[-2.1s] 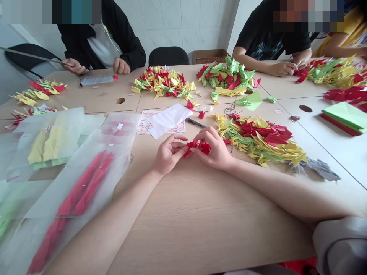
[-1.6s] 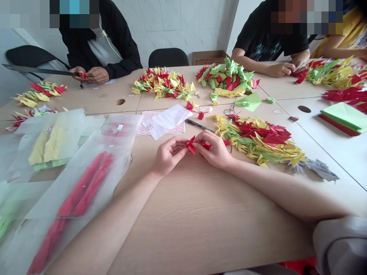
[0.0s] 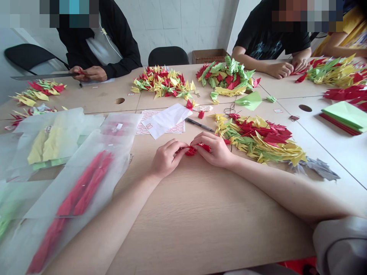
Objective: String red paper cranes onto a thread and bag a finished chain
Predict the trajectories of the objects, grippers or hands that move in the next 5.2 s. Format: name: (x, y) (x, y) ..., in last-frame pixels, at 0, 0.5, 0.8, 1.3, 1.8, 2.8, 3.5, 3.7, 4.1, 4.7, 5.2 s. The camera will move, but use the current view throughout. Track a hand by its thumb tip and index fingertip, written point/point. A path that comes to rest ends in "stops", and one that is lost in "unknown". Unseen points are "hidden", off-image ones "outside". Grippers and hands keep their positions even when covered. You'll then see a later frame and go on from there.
left hand: (187, 150)/(188, 150) (186, 147)/(186, 148) (189, 148)/(188, 150) (190, 148)/(191, 149) (193, 151)/(192, 156) (189, 148)/(186, 154) (182, 141)/(184, 143) (180, 140)/(182, 140) (182, 141)/(183, 137) (182, 148)/(176, 145) (186, 145)/(187, 148)
right hand: (197, 147)/(192, 148) (196, 145)/(192, 147) (195, 145)/(194, 145) (192, 146)/(194, 148) (190, 147)/(192, 151) (190, 149)/(192, 149) (189, 157)/(188, 154) (194, 151)/(192, 150) (197, 146)/(192, 142) (201, 139)/(198, 136) (194, 146)/(192, 145)

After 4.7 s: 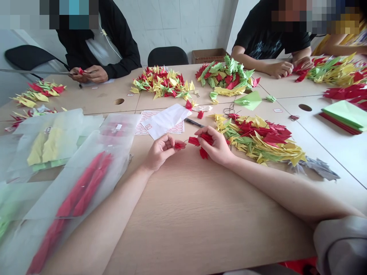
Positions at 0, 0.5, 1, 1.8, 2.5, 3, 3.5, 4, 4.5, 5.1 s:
thread of red paper cranes: (194, 142) (193, 145) (191, 144) (182, 135) (180, 141) (192, 146) (193, 146) (189, 146) (188, 149) (188, 144)
left hand: (181, 149)/(175, 145) (185, 145)/(186, 149) (179, 141)/(181, 143) (158, 130)/(159, 135) (176, 140)/(177, 151) (190, 153)/(190, 149) (188, 150)/(187, 149) (183, 146)/(182, 149) (191, 154)/(189, 148) (187, 149)/(187, 146)
right hand: (200, 139)/(197, 136) (193, 146)/(191, 145) (198, 150)/(192, 144) (198, 143)/(199, 144) (200, 145)/(193, 141) (195, 153)/(193, 149) (197, 150)/(189, 143) (194, 153)/(187, 146) (194, 149)/(192, 149) (197, 146)/(198, 145)

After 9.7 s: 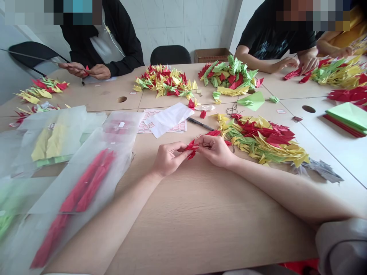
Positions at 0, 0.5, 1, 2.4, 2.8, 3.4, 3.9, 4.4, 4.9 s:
left hand: (193, 151)/(193, 152) (193, 150)/(193, 152) (194, 151)/(194, 154) (193, 151)/(195, 151) (194, 152)/(195, 151) (192, 150)/(194, 151) (193, 150)/(194, 149) (187, 148)/(192, 143) (190, 151)/(193, 148)
right hand: (194, 148)/(193, 149) (196, 144)/(195, 147) (194, 145)/(195, 149) (200, 135)/(200, 140) (198, 137)/(200, 141) (197, 140)/(197, 144) (197, 140)/(201, 145) (193, 151)/(192, 145) (194, 149)/(194, 149)

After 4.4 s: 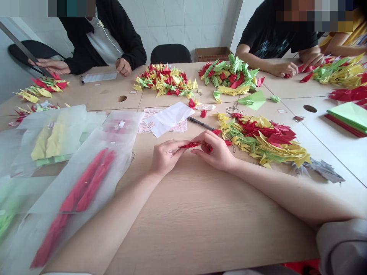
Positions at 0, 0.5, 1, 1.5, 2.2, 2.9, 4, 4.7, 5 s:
thread of red paper cranes: (195, 144) (195, 148) (192, 149) (194, 144) (193, 146) (194, 148) (203, 145) (198, 148) (200, 145)
left hand: (188, 148)/(193, 143) (191, 150)/(194, 148) (190, 147)/(193, 151) (191, 145)/(192, 147) (192, 150)/(192, 149) (193, 150)/(191, 153) (172, 147)/(178, 147) (196, 153)/(191, 150) (195, 153)/(190, 150)
right hand: (193, 151)/(192, 145) (195, 149)/(194, 149) (194, 145)/(196, 150) (197, 139)/(199, 148) (195, 144)/(198, 151) (196, 146)/(194, 150) (213, 147)/(209, 146) (201, 149)/(193, 144) (203, 146)/(199, 144)

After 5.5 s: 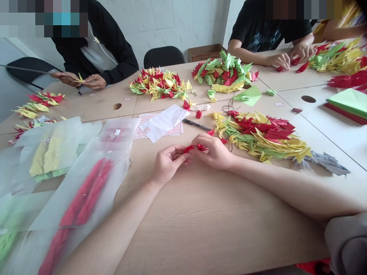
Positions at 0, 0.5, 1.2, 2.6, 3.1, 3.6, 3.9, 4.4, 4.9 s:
left hand: (192, 155)/(188, 151) (189, 154)/(189, 160) (186, 152)/(185, 156) (186, 152)/(185, 152) (187, 150)/(188, 155) stops
right hand: (192, 151)/(193, 152) (191, 152)/(192, 154) (191, 144)/(191, 151) (191, 150)/(192, 152) (191, 150)/(191, 155) (193, 146)/(194, 146) (194, 149)/(194, 146) (191, 158)/(196, 153) (190, 159)/(192, 155)

